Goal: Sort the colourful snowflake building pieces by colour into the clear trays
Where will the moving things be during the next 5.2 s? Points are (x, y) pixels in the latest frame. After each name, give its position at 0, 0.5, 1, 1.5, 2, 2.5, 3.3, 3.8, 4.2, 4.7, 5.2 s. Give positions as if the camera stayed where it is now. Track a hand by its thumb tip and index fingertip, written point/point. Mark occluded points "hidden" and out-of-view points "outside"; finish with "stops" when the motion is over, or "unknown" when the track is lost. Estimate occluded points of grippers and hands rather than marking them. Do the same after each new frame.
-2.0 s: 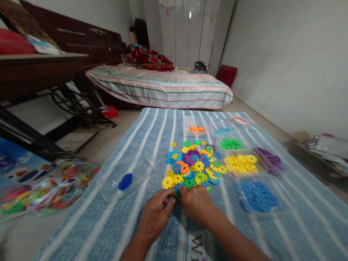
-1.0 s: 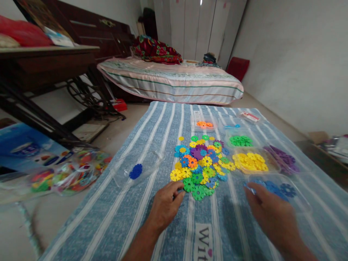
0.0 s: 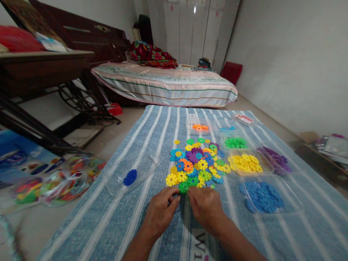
yellow snowflake piece: hidden hidden hidden hidden hidden (199, 186) (244, 165) hidden hidden hidden hidden
right hand: (192, 192)/(192, 200) (216, 164)/(214, 169) (199, 186)/(196, 179) (196, 189)/(195, 190) (233, 144)/(235, 140) (201, 191)/(201, 183) (242, 163)/(243, 165) (207, 192)/(209, 190) (210, 189)/(207, 190) (240, 183)/(241, 192) (210, 193)/(203, 188)

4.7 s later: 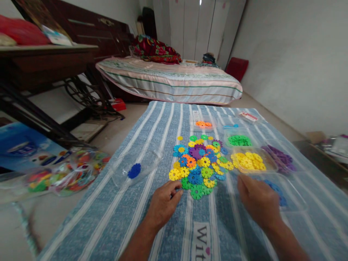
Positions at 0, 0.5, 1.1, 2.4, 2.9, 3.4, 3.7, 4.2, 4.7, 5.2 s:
large green snowflake piece: hidden hidden hidden (195, 193) (194, 193) (195, 192) (195, 193) (195, 200) (203, 190) (203, 190)
left hand: (181, 191)/(183, 190) (180, 191)/(183, 190) (181, 191)/(184, 188) (181, 191)/(183, 189) (181, 192)/(183, 189) (181, 191)/(184, 189) (181, 192)/(183, 189) (181, 192)/(183, 190) (180, 192)/(182, 193) (169, 184)/(169, 176)
right hand: (242, 180)/(243, 188) (212, 188)/(205, 183) (197, 185)/(194, 181) (197, 201)/(195, 191) (197, 199)/(196, 191) (197, 198)/(197, 193) (195, 199)/(196, 193) (199, 206)/(198, 201) (205, 184)/(205, 191) (213, 167)/(213, 169)

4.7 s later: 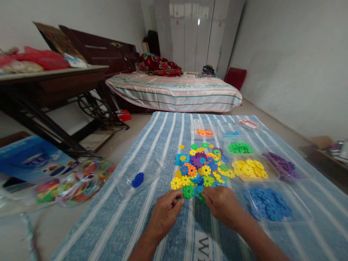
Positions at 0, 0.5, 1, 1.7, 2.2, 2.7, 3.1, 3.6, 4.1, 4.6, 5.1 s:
purple snowflake piece: hidden hidden hidden hidden hidden hidden hidden (192, 163) (270, 153) hidden hidden
left hand: (182, 200)/(184, 202) (171, 193)/(172, 185) (177, 187)/(176, 186) (237, 157)/(237, 152) (184, 157)/(184, 154) (186, 160)/(184, 155) (185, 158)/(186, 155) (183, 156)/(184, 154) (183, 158)/(185, 156) stops
right hand: (206, 193)/(207, 200) (214, 175)/(215, 177) (200, 192)/(200, 196) (202, 194)/(202, 200) (203, 192)/(201, 197) (212, 183)/(209, 183) (201, 165)/(200, 159) (194, 164)/(192, 165) (273, 151)/(272, 152) (217, 172)/(215, 169) (206, 178)/(203, 171)

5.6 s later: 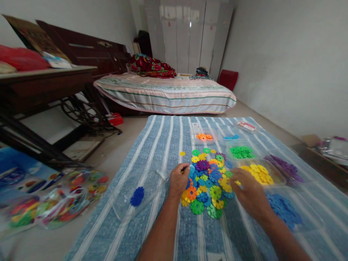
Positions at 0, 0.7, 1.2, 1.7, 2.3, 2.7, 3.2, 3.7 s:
orange snowflake piece: (192, 194) (192, 191) (202, 165) hidden hidden hidden hidden hidden
large blue snowflake piece: hidden hidden hidden hidden hidden (196, 181) (248, 165) hidden
right hand: (234, 180)/(232, 182) (194, 193)/(193, 188) (205, 159)/(205, 163) (194, 176)/(192, 175) (192, 188)/(190, 181) (197, 185)/(197, 177) (246, 168)/(250, 163) (273, 199)/(277, 196)

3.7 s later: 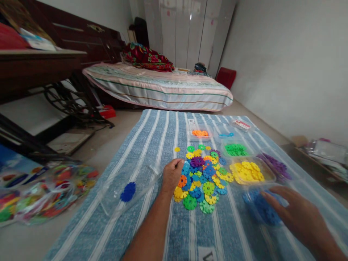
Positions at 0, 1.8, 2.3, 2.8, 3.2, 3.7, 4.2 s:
orange snowflake piece: (182, 181) (182, 181) (182, 181) (182, 181) (189, 157) (195, 134) (193, 138)
right hand: (263, 196)/(267, 192) (194, 238)/(186, 226) unknown

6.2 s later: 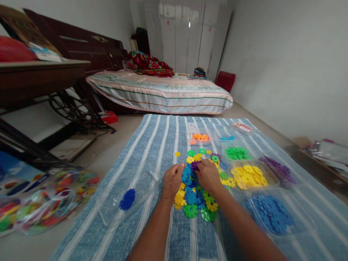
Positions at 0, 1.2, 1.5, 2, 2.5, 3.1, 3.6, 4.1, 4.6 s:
right hand: (197, 169)/(198, 170) (248, 184)/(245, 186) (211, 208)/(208, 204) (194, 200)/(191, 194) (212, 164)/(211, 168) (198, 183)/(196, 183) (189, 189)/(189, 186) (190, 185)/(189, 187) (223, 140)/(221, 143)

